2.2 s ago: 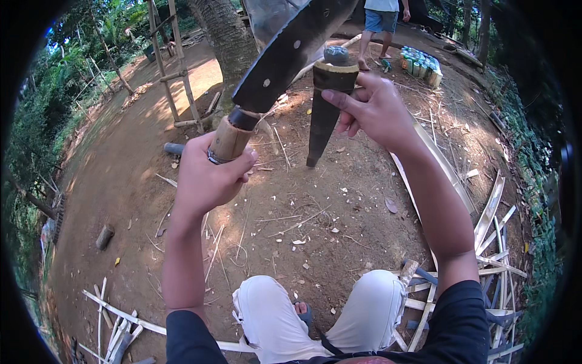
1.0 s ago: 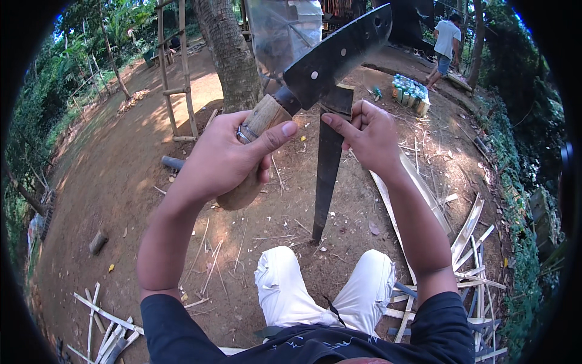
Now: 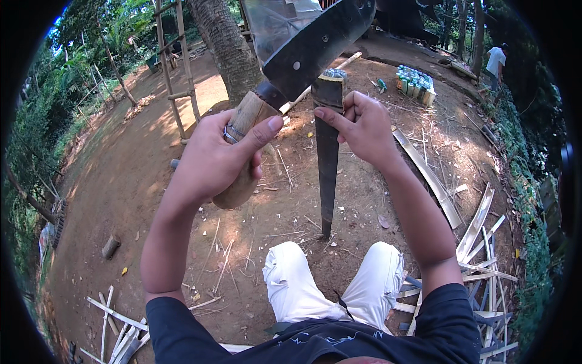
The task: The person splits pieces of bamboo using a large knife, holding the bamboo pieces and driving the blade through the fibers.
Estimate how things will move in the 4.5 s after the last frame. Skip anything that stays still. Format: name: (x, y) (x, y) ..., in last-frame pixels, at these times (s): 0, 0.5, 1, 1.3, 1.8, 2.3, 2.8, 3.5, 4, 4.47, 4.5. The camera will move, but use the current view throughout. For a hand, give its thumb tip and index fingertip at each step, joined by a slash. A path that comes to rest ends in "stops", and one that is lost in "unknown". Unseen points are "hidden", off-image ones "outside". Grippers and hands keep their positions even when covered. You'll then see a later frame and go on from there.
large knife with wooden handle: (284, 80) (293, 85) (291, 85) (292, 84) (290, 85) (289, 83) (290, 84) (290, 84) (279, 81) (205, 77) (206, 81)
long dark bamboo slat: (327, 155) (331, 155) (331, 155) (330, 155) (328, 157) (328, 157) (330, 158) (331, 158) (339, 152) (299, 169) (299, 168)
left hand: (282, 124)/(265, 139) (289, 127)/(272, 140) (288, 127)/(272, 141) (289, 126)/(272, 139) (288, 126)/(270, 141) (284, 126)/(269, 140) (286, 126)/(268, 140) (285, 128)/(267, 144) (265, 123)/(251, 145) (194, 140)/(189, 162) (197, 137)/(191, 159)
right hand: (319, 114)/(339, 116) (321, 115)/(342, 117) (321, 114)/(344, 118) (318, 113)/(340, 117) (317, 113)/(340, 118) (317, 113)/(340, 118) (317, 114)/(341, 118) (317, 115)/(341, 119) (403, 176)/(398, 179) (371, 306)/(386, 308) (371, 307)/(385, 308)

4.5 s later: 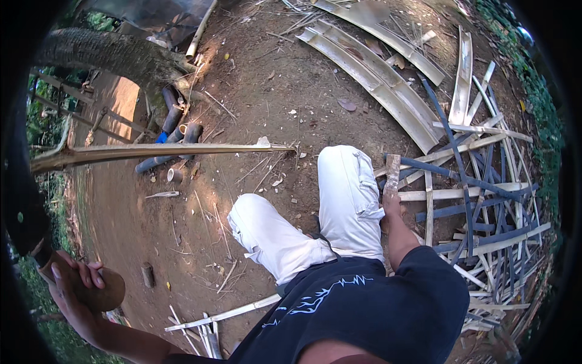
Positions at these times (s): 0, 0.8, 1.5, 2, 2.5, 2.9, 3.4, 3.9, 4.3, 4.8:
large knife with wooden handle: (25, 223) (81, 111) (90, 101) (128, 91) (181, 124) (168, 139) (191, 110) (233, 109) (233, 123) (253, 126)
long dark bamboo slat: (155, 150) (79, 111) (88, 115) (126, 88) (179, 112) (167, 99) (194, 65) (226, 56) (229, 63) (253, 50)
thick wooden club: (392, 182) hidden hidden outside (233, 12) outside hidden (290, 56) hidden (285, 17)
left hand: (51, 261)/(68, 259) (77, 201)/(90, 199) (88, 192)/(99, 191) (134, 175)/(136, 159) (184, 190)/(179, 179) (171, 167)/(172, 166) (189, 163)/(192, 162) (236, 139)/(233, 137) (237, 151)/(233, 145) (251, 156)/(248, 150)

